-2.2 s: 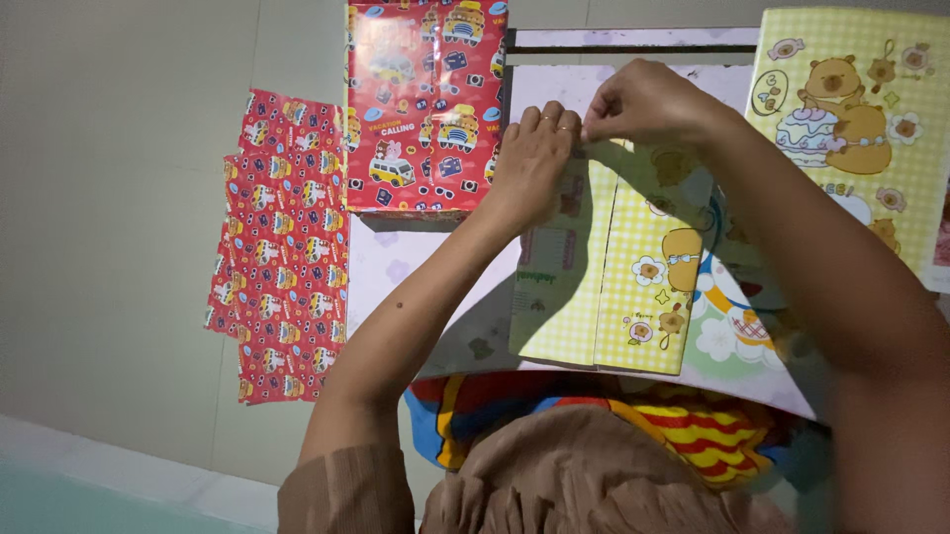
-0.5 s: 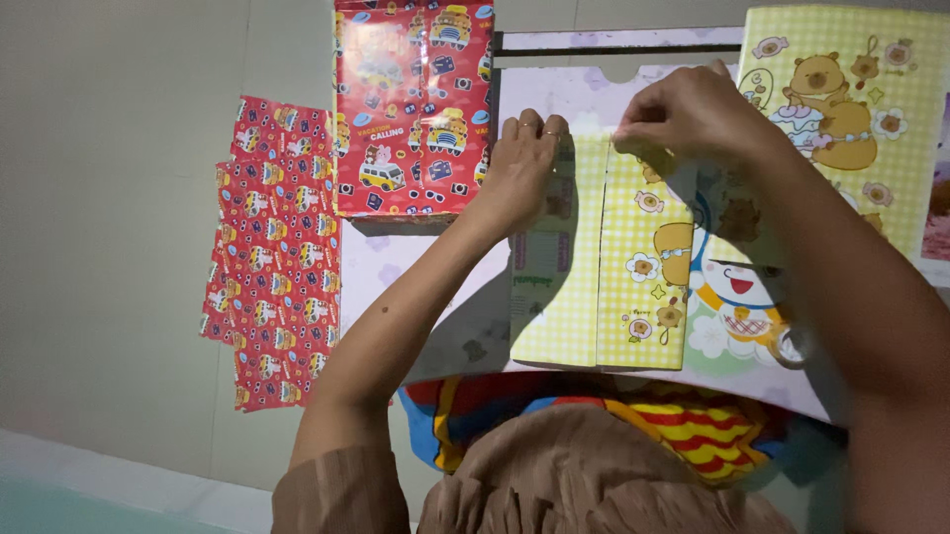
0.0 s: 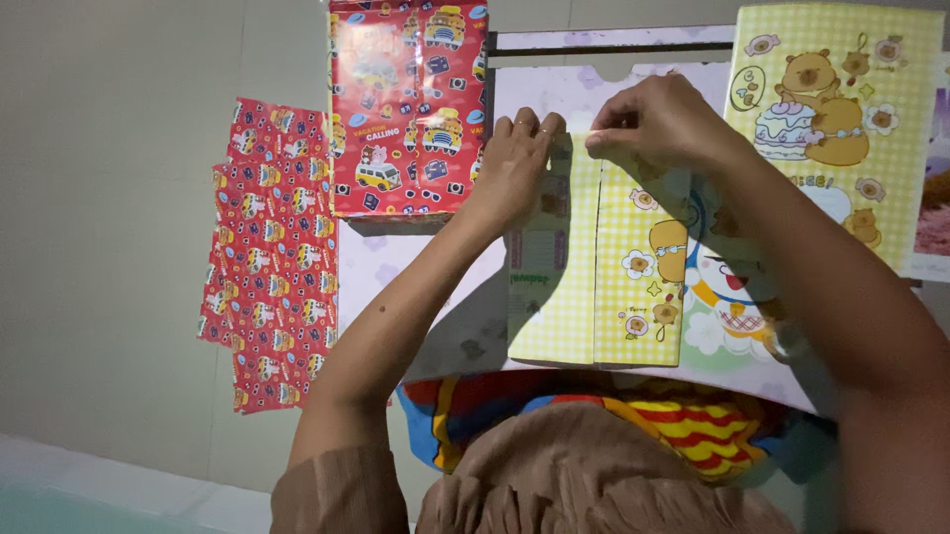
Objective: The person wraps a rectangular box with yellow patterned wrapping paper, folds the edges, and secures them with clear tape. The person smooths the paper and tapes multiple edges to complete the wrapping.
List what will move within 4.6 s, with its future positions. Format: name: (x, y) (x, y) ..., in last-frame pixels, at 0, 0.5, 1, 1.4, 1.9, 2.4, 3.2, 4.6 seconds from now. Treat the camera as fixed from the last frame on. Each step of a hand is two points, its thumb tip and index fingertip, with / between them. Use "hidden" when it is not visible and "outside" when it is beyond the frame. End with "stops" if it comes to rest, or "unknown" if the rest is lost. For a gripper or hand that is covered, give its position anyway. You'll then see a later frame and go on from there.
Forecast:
left hand: (541, 186)/(559, 120) (517, 142)/(521, 124) (524, 133)/(524, 122) (535, 131)/(523, 124) (538, 135)/(525, 124) (534, 135)/(528, 115) (621, 157)/(611, 143) (625, 169)/(612, 151)
right hand: (593, 145)/(600, 129) (592, 143)/(600, 134) (593, 142)/(601, 131) (591, 141)/(600, 130) (612, 148)/(614, 136) (615, 148)/(615, 134) (653, 149)/(662, 130) (674, 168)/(692, 167)

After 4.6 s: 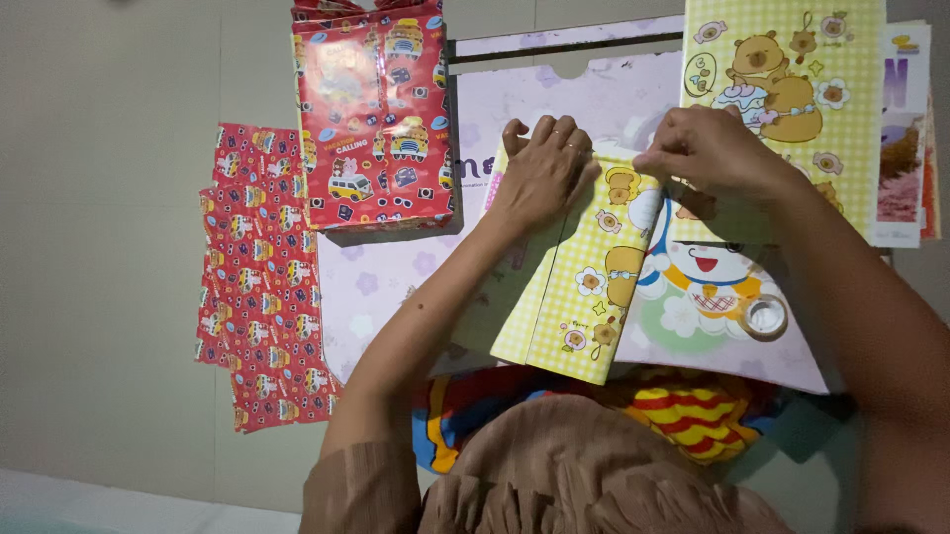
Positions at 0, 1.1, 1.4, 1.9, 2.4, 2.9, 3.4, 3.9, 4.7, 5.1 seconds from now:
folded yellow gingham wrapping paper: (563, 257) (534, 249) (534, 248) (532, 246) (537, 259) (531, 267) (584, 265) (506, 206) stops
left hand: (594, 169)/(581, 153) (614, 224)/(625, 175) (617, 221)/(623, 175) (615, 226)/(624, 170) (567, 149)/(552, 142) (616, 158)/(593, 168) (696, 144)/(660, 151) (624, 143)/(618, 92) (624, 239)/(632, 166) (618, 217)/(612, 145)
right hand: (642, 165)/(660, 162) (675, 250)/(678, 237) (663, 257)/(671, 236) (642, 244)/(660, 243) (656, 271)/(678, 270) (640, 303)/(656, 300) (713, 310)/(729, 300) (614, 251)/(630, 254) (627, 279)/(640, 265) (614, 267)/(631, 266)

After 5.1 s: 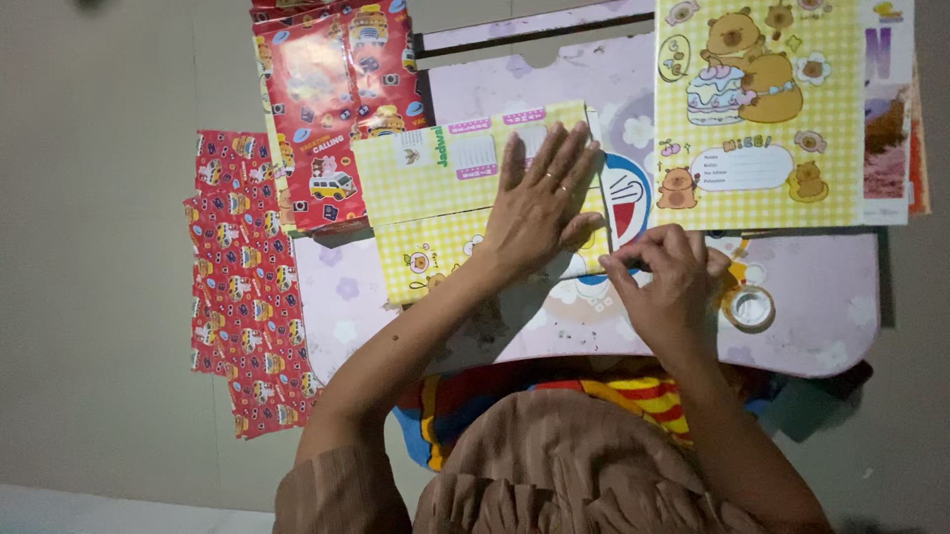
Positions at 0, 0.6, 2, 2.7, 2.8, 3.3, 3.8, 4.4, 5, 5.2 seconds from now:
folded yellow gingham wrapping paper: (481, 209) (481, 206) (506, 223) (514, 225) (515, 227) (520, 226) (523, 226) (524, 227) (522, 233) (515, 235)
left hand: (603, 213)/(592, 139) (396, 235)/(370, 227) (422, 269)/(416, 244) (437, 274)/(430, 250) (437, 275)/(430, 252) (438, 268)/(431, 246) (443, 259)/(424, 238) (634, 191)/(635, 196) (630, 195)/(628, 195) (625, 186)/(625, 188)
right hand: (600, 266)/(618, 263) (596, 198)/(607, 190) (638, 217)/(645, 201) (647, 215)/(647, 200) (647, 216)/(647, 203) (634, 226)/(647, 202) (628, 226)/(642, 206) (626, 235)/(626, 215) (631, 243)/(650, 228) (631, 262)/(654, 256)

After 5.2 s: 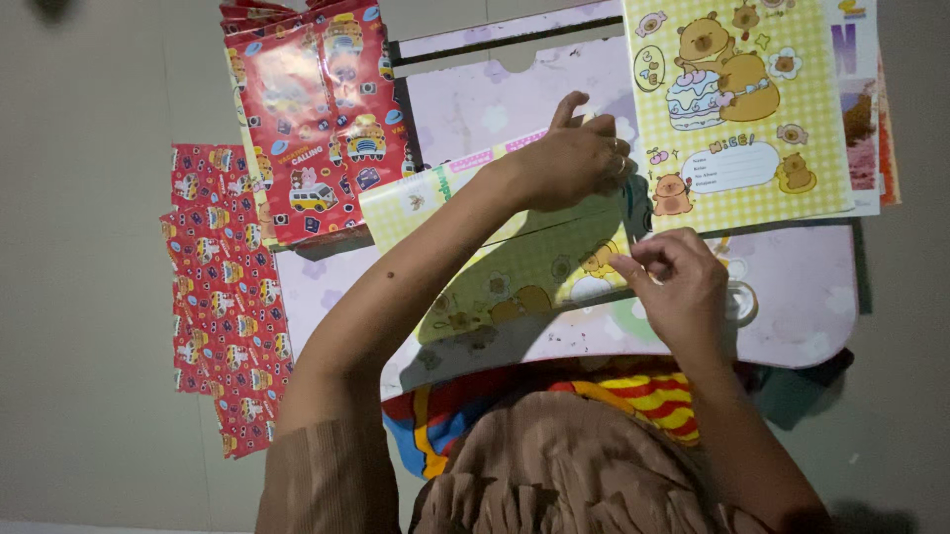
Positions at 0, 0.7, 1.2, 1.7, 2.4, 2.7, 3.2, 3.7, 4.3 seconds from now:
folded yellow gingham wrapping paper: (502, 237) (502, 245) (516, 268) (520, 274) (509, 267) stops
left hand: (607, 186)/(608, 188) (615, 191)/(621, 174) (584, 154)/(589, 152) (571, 158)/(568, 147) (550, 142)/(547, 147) (558, 142)/(556, 133) (596, 230)/(605, 217) (596, 228)/(638, 185) (599, 226)/(591, 228)
right hand: (616, 260)/(638, 254) (617, 284)/(633, 279) (625, 297)/(640, 290) (648, 281)/(660, 258) (631, 251)/(636, 256) (629, 256)/(639, 257) (627, 258)/(644, 259) (621, 256)/(638, 236) (621, 256)/(633, 249)

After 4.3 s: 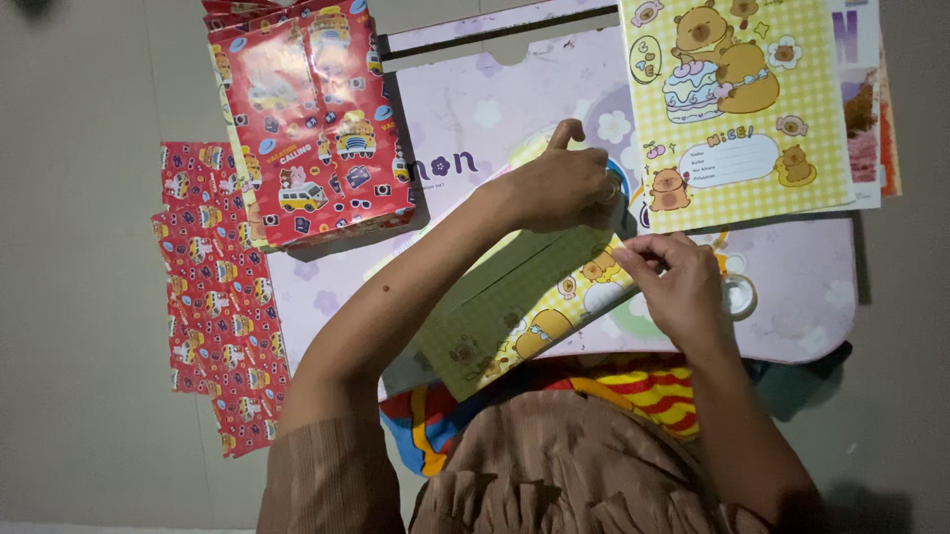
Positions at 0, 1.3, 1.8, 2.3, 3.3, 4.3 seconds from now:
left hand: (594, 225)/(586, 227) (546, 157)/(555, 136) (554, 159)/(551, 154) (552, 157)/(555, 146) (554, 154)/(562, 152) (552, 144)/(557, 137)
right hand: (617, 255)/(629, 247) (610, 258)/(627, 255) (613, 253)/(635, 225) (612, 246)/(627, 236) (636, 278)/(641, 251) (636, 270)/(651, 272)

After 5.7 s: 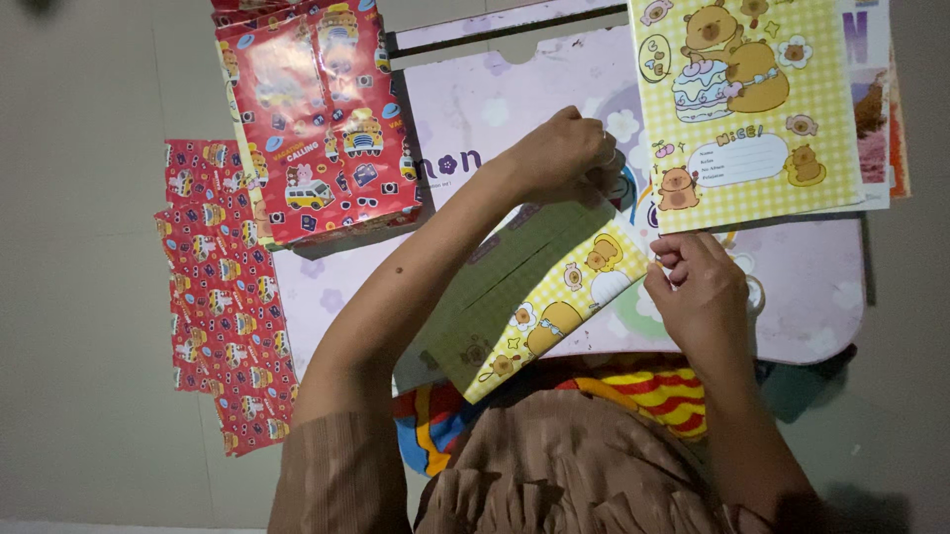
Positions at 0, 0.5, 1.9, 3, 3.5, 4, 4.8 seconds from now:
left hand: (594, 213)/(596, 191) (599, 201)/(602, 186) (594, 298)/(616, 231) (598, 293)/(619, 235) (596, 293)/(617, 236) (596, 296)/(604, 219) (598, 296)/(579, 211)
right hand: (651, 267)/(659, 245) (634, 255)/(647, 241) (642, 279)/(641, 265) (555, 153)/(553, 138) (556, 149)/(556, 137) (551, 143)/(560, 130) (590, 192)/(609, 173)

